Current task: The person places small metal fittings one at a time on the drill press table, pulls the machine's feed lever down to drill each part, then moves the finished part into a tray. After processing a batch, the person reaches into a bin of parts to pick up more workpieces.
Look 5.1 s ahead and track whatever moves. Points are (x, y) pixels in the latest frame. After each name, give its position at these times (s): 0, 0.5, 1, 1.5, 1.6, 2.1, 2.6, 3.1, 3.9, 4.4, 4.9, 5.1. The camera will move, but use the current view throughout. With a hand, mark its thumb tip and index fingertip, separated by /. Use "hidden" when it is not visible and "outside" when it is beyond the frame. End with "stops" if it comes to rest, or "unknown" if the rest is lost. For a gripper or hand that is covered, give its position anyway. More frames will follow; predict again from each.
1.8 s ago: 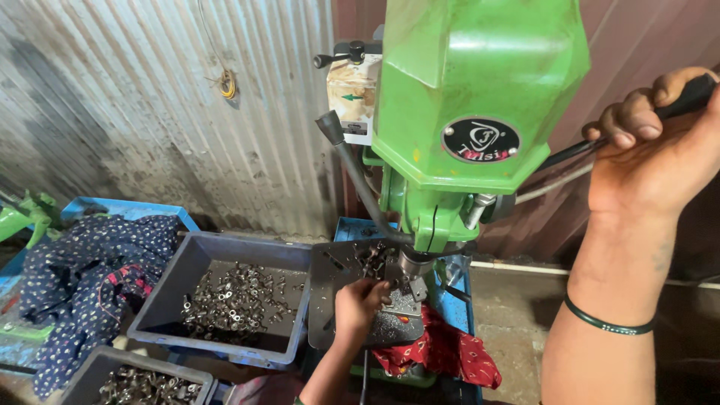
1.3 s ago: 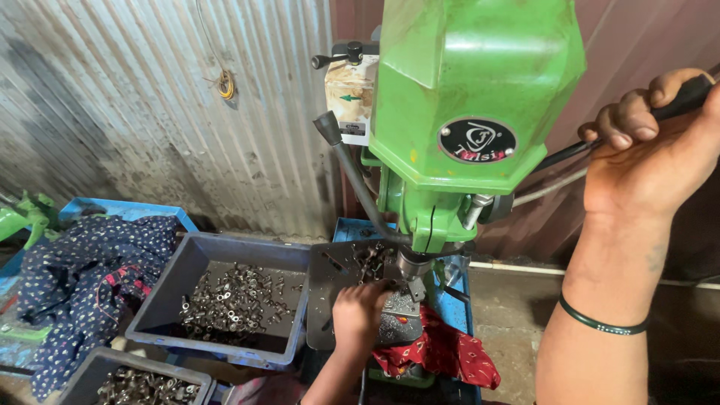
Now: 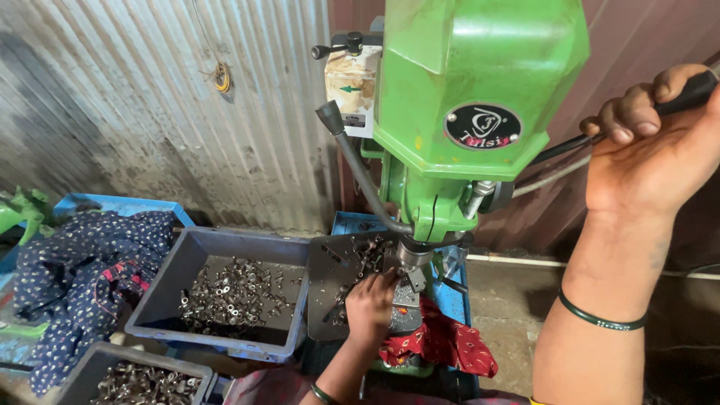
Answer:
drill press feed lever with black grip: (610, 129) (580, 257) (600, 193) (584, 260) (585, 262) (608, 132) (603, 141) (605, 139) (608, 140) (581, 251) (593, 227) (612, 111)
small metal fitting: hidden hidden hidden hidden hidden hidden hidden (346, 269) (398, 274) (400, 274) (400, 277) (372, 274)
left hand: (394, 281)/(391, 270) (389, 277)/(388, 268) (391, 278)/(389, 269) (393, 279)/(390, 271) (393, 279)/(390, 272) (377, 274)/(375, 266) (350, 291)/(334, 280) (361, 266)/(357, 261) (394, 281)/(391, 275) (390, 276)/(387, 273) (394, 277)/(385, 271) (383, 269)/(376, 269)
right hand: outside/(654, 135) (684, 323)/(619, 316) outside/(657, 213) (694, 327)/(648, 333) (687, 328)/(649, 333) (699, 105)/(680, 144) (678, 113)/(666, 153) (700, 97)/(676, 133) outside/(673, 142) (690, 304)/(642, 320) outside/(666, 263) outside/(672, 110)

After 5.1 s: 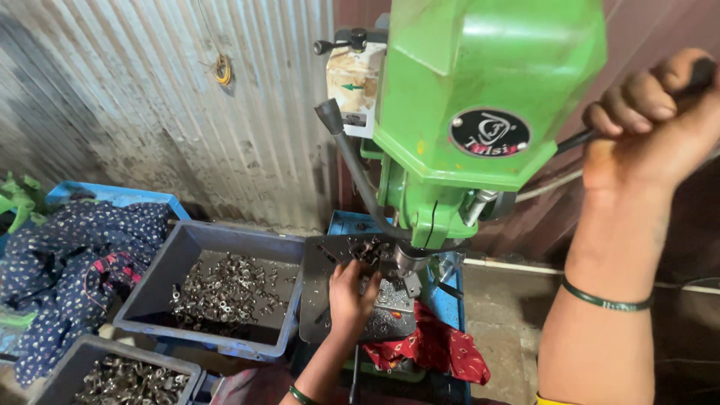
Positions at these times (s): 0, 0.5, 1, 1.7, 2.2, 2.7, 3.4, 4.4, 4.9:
drill press feed lever with black grip: (619, 121) (616, 117) (618, 123) (613, 137) (578, 260) (610, 145) (607, 153) (573, 260) (600, 217)
small metal fitting: hidden (369, 279) (389, 283) (393, 276) (385, 276) hidden hidden hidden hidden
small metal fitting: hidden hidden hidden hidden hidden hidden (343, 307) (393, 278) (390, 273)
left hand: (378, 273)/(371, 272) (377, 281)/(369, 274) (383, 291)/(377, 283) (386, 283)/(384, 272) (378, 277)/(370, 255) (349, 269)/(346, 255) (349, 313)/(342, 296) (393, 285)/(383, 270) (385, 276)/(381, 276)
right hand: outside/(680, 123) (715, 74)/(666, 113) (703, 85)/(670, 116) (711, 106)/(680, 140) (687, 336)/(636, 327) (688, 110)/(675, 150) (690, 111)/(680, 157) (687, 340)/(632, 331) outside/(670, 246)

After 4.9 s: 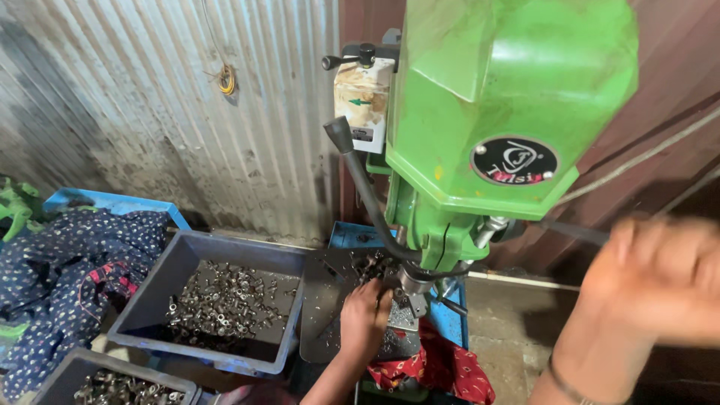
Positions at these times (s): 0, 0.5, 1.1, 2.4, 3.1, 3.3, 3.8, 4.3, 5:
drill press feed lever with black grip: (613, 240) (624, 136) (609, 240) (617, 180) (615, 185) (618, 184) (618, 184) (619, 186) (607, 244)
bunch of small metal fittings: (372, 267) (372, 267) (372, 267) (374, 264) (343, 283) (352, 280) hidden hidden hidden
small metal fitting: hidden hidden hidden hidden hidden hidden (358, 283) (390, 296) (395, 293)
left hand: (388, 293)/(384, 293) (384, 302)/(377, 294) (392, 299)/(388, 287) (387, 264)/(399, 246) (349, 281)/(347, 266) (371, 274)/(361, 261) (368, 280)/(364, 266) (391, 301)/(385, 286) (396, 297)/(389, 287)
right hand: outside/(688, 273) outside/(668, 132) outside/(675, 297) (707, 149)/(691, 198) (707, 153)/(685, 209) (707, 155)/(687, 208) (711, 155)/(692, 198) outside/(695, 201) outside/(676, 295)

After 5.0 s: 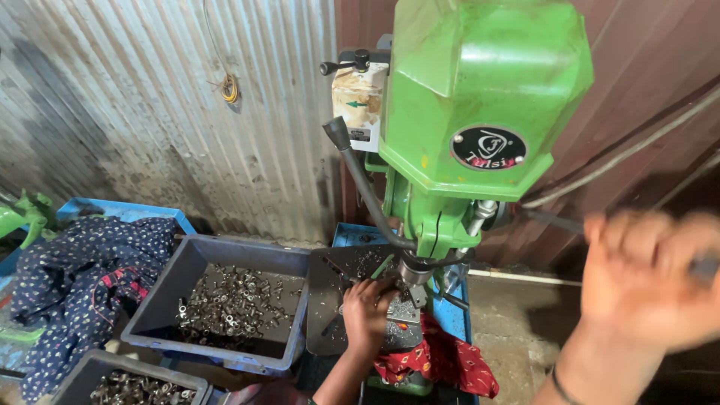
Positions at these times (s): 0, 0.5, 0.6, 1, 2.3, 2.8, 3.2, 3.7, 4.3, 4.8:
drill press feed lever with black grip: (594, 231) (578, 270) (585, 258) (606, 177) (582, 263) (579, 272) (607, 200) (610, 150) stops
small metal fitting: (397, 288) (397, 287) (398, 285) (373, 286) hidden hidden hidden hidden hidden hidden
small metal fitting: hidden hidden hidden hidden hidden hidden hidden hidden (347, 299) (395, 289)
left hand: (398, 291)/(391, 282) (392, 290)/(390, 282) (389, 289)/(388, 283) (381, 286)/(376, 285) (389, 293)/(387, 277) (380, 293)/(368, 272) (387, 293)/(379, 277) (316, 280)/(300, 263) (359, 296)/(352, 283) (399, 290)/(391, 275)
right hand: outside/(659, 275) (700, 347)/(635, 331) outside/(647, 305) outside/(665, 196) (712, 328)/(638, 318) (701, 348)/(634, 332) (717, 198)/(667, 227) (695, 115)/(662, 151) (701, 120)/(658, 154) (719, 122)/(661, 157)

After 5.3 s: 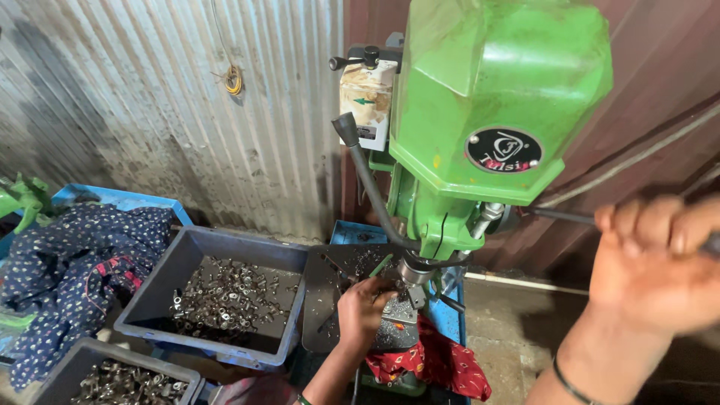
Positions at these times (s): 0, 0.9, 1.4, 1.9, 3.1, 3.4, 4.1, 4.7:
drill press feed lever with black grip: (605, 223) (593, 258) (605, 189) (608, 188) (582, 280) (594, 260) (611, 183) (610, 184)
small metal fitting: hidden hidden hidden hidden hidden hidden (353, 283) (389, 290)
left hand: (395, 293)/(388, 285) (389, 286)/(386, 283) (384, 294)/(379, 283) (394, 299)/(385, 294) (381, 289)/(372, 275) (389, 294)/(383, 278) (364, 279)/(352, 269) (389, 297)/(386, 279)
right hand: outside/(668, 263) (694, 312)/(648, 309) (683, 173)/(671, 216) (705, 186)/(671, 217) (692, 356)/(635, 345) (712, 323)/(652, 307) outside/(675, 196) outside/(682, 178)

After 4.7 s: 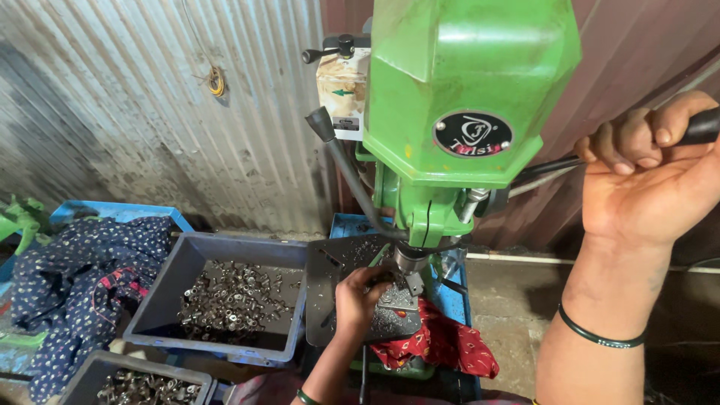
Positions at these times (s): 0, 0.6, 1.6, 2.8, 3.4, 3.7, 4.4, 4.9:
drill press feed lever with black grip: (599, 155) (586, 231) (608, 152) (577, 256) (598, 177) (597, 155) stops
small metal fitting: (389, 279) (399, 278) (373, 277) hidden hidden hidden hidden hidden
small metal fitting: hidden hidden hidden hidden hidden hidden (286, 278) (326, 267)
left hand: (389, 286)/(385, 269) (397, 283)/(388, 272) (380, 277)/(376, 277) (389, 283)/(381, 269) (373, 277)/(368, 268) (345, 264)/(337, 256) (300, 279)/(285, 268) (339, 281)/(333, 267)
right hand: outside/(670, 143) outside/(648, 281) outside/(670, 162) (700, 326)/(634, 310) (700, 192)/(656, 219) (674, 127)/(666, 169) (671, 128)/(667, 170) (677, 123)/(668, 166)

